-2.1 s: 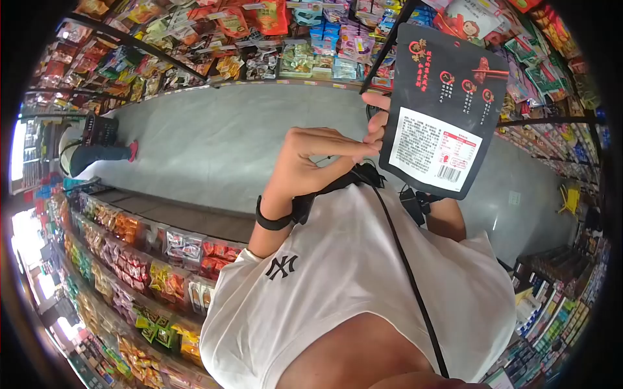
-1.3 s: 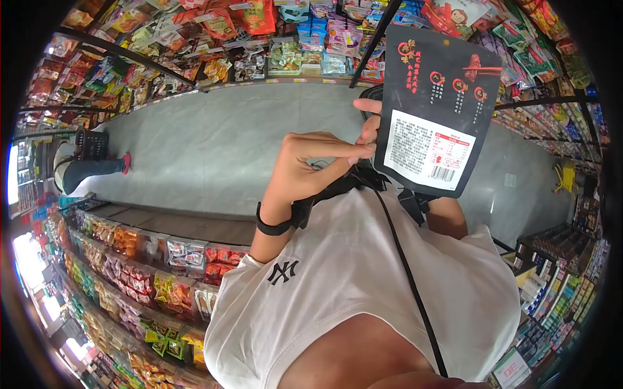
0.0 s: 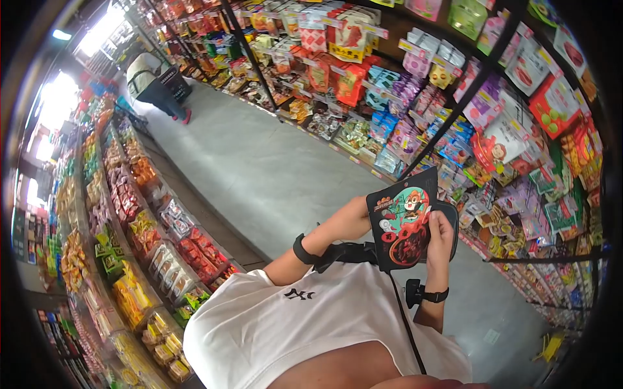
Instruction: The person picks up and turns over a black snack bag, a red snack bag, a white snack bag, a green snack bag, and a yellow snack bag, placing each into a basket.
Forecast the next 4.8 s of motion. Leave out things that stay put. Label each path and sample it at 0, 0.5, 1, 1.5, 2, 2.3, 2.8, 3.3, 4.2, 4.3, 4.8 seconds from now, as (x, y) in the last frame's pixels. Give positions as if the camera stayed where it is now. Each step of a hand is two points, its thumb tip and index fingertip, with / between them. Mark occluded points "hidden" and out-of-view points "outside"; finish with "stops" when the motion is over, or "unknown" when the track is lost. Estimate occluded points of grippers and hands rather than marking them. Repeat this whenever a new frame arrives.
black snack bag: (404, 220) (325, 175) (304, 179) (366, 212) (429, 265) (425, 260) (330, 182) (284, 120) outside outside outside
left hand: (385, 220)/(397, 204) (288, 179)/(302, 173) (269, 171)/(283, 167) (328, 197)/(340, 198) (400, 267)/(400, 260) (396, 257)/(397, 249) (297, 191)/(295, 191) (259, 130)/(261, 126) (256, 2)/outside outside outside
right hand: (434, 213)/(424, 217) (355, 165)/(347, 170) (307, 184)/(317, 169) (372, 220)/(381, 205) (435, 274)/(443, 261) (436, 270)/(442, 254) (345, 184)/(344, 175) (294, 116)/(295, 113) outside outside outside

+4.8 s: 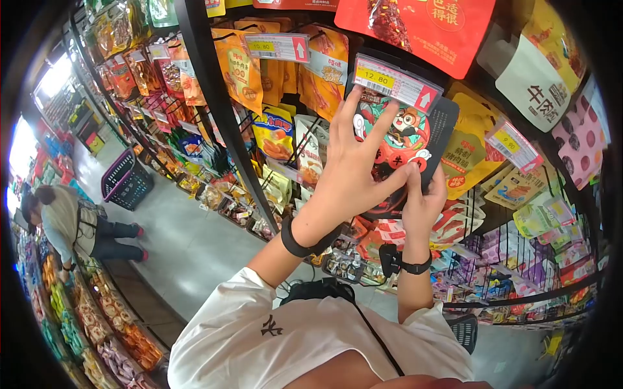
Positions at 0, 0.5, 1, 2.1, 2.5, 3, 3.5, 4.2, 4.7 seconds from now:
black snack bag: (397, 151) (392, 135) (393, 130) (387, 125) (387, 125) hidden hidden hidden hidden
left hand: (406, 168)/(395, 105) (397, 149)/(385, 102) (399, 143)/(386, 102) (387, 277)/(400, 266) outside/(438, 388) outside outside unknown
right hand: (413, 163)/(415, 155) (404, 153)/(407, 148) (409, 144)/(408, 137) (445, 298)/(453, 291) outside outside outside outside outside

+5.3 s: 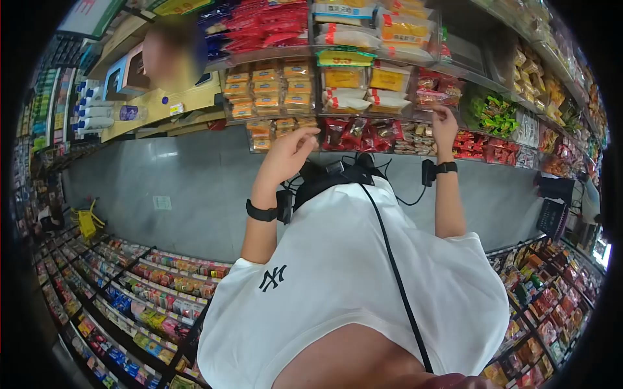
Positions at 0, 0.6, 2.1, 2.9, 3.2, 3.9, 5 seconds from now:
red snack bag: (386, 132) (395, 134) (320, 232) (389, 135) (383, 135) (380, 135) (340, 232)
left hand: (314, 141)/(318, 132) (370, 146)/(364, 144) (315, 219)/(315, 194) (341, 181)/(338, 159) (335, 179)/(331, 161) (322, 184)/(320, 168) (355, 228)/(336, 176)
right hand: (432, 110)/(432, 105) (393, 136)/(396, 122) (354, 198)/(359, 192) (388, 134)/(397, 124) (384, 123)/(402, 118) (381, 143)/(389, 132) (375, 170)/(368, 158)

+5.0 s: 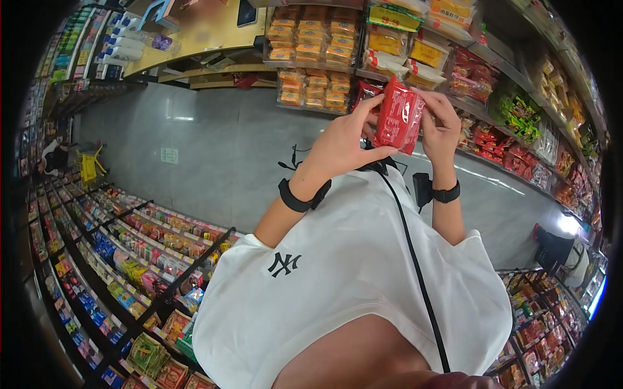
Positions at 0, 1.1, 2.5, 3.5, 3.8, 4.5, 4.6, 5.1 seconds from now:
red snack bag: (399, 117) (375, 143) (409, 109) (373, 121) (363, 116) (351, 104) (354, 103) (383, 115)
left hand: (396, 155)/(382, 96) (352, 137)/(360, 138) (370, 114)/(368, 113) (336, 115)/(341, 82) (334, 116)/(344, 93) (327, 107)/(329, 94) (330, 105)/(332, 92) (362, 119)/(369, 101)
right hand: (419, 105)/(415, 88) (380, 153)/(387, 126) (403, 114)/(419, 114) (394, 120)/(379, 120) (395, 114)/(375, 112) (396, 93)/(371, 113) (397, 91)/(372, 112) (398, 120)/(397, 116)

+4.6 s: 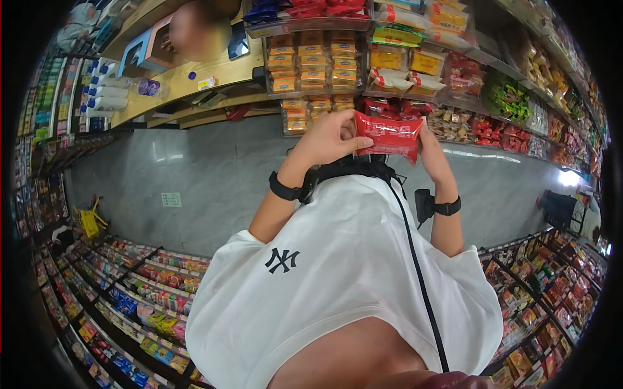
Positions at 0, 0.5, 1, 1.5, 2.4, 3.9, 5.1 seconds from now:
red snack bag: (388, 135) (407, 139) (406, 118) (397, 116) hidden hidden hidden
white snack bag with red pattern: hidden hidden hidden hidden hidden (533, 332) (516, 334)
left hand: (370, 143)/(365, 127) (393, 148)/(395, 128) (408, 141)/(400, 130) (405, 137)/(398, 129) (464, 185)/(461, 177) (537, 250)/(534, 252) (547, 284)/(545, 285)
right hand: (425, 118)/(402, 140) (420, 140)/(416, 134) (410, 128)/(414, 114) (399, 125)/(408, 121) (498, 216)/(499, 214) (518, 281)/(517, 278) (500, 328)/(498, 327)

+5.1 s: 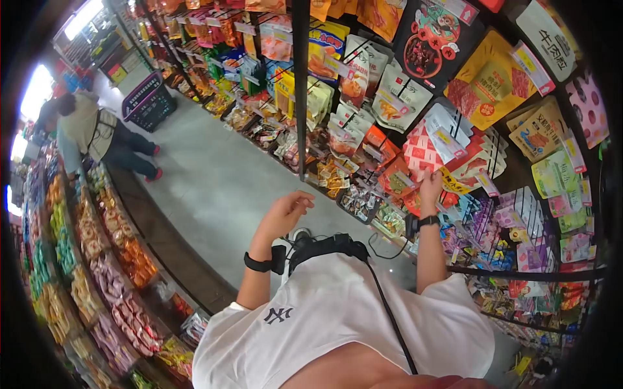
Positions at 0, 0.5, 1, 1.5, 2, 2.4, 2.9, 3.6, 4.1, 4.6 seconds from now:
white snack bag with red pattern: (433, 144) (442, 198) (484, 346) outside outside outside outside outside (526, 381) (520, 364)
left hand: (306, 202)/(312, 199) (350, 197)/(353, 198) (435, 325)/(436, 317) outside/(461, 382) outside/(482, 385) outside outside outside (510, 371)/(510, 368) (499, 351)/(501, 348)
right hand: (428, 167)/(428, 174) (426, 230)/(423, 228) (443, 336)/(451, 330) outside/(427, 387) outside outside outside outside (511, 374)/(507, 373) (507, 348)/(503, 346)

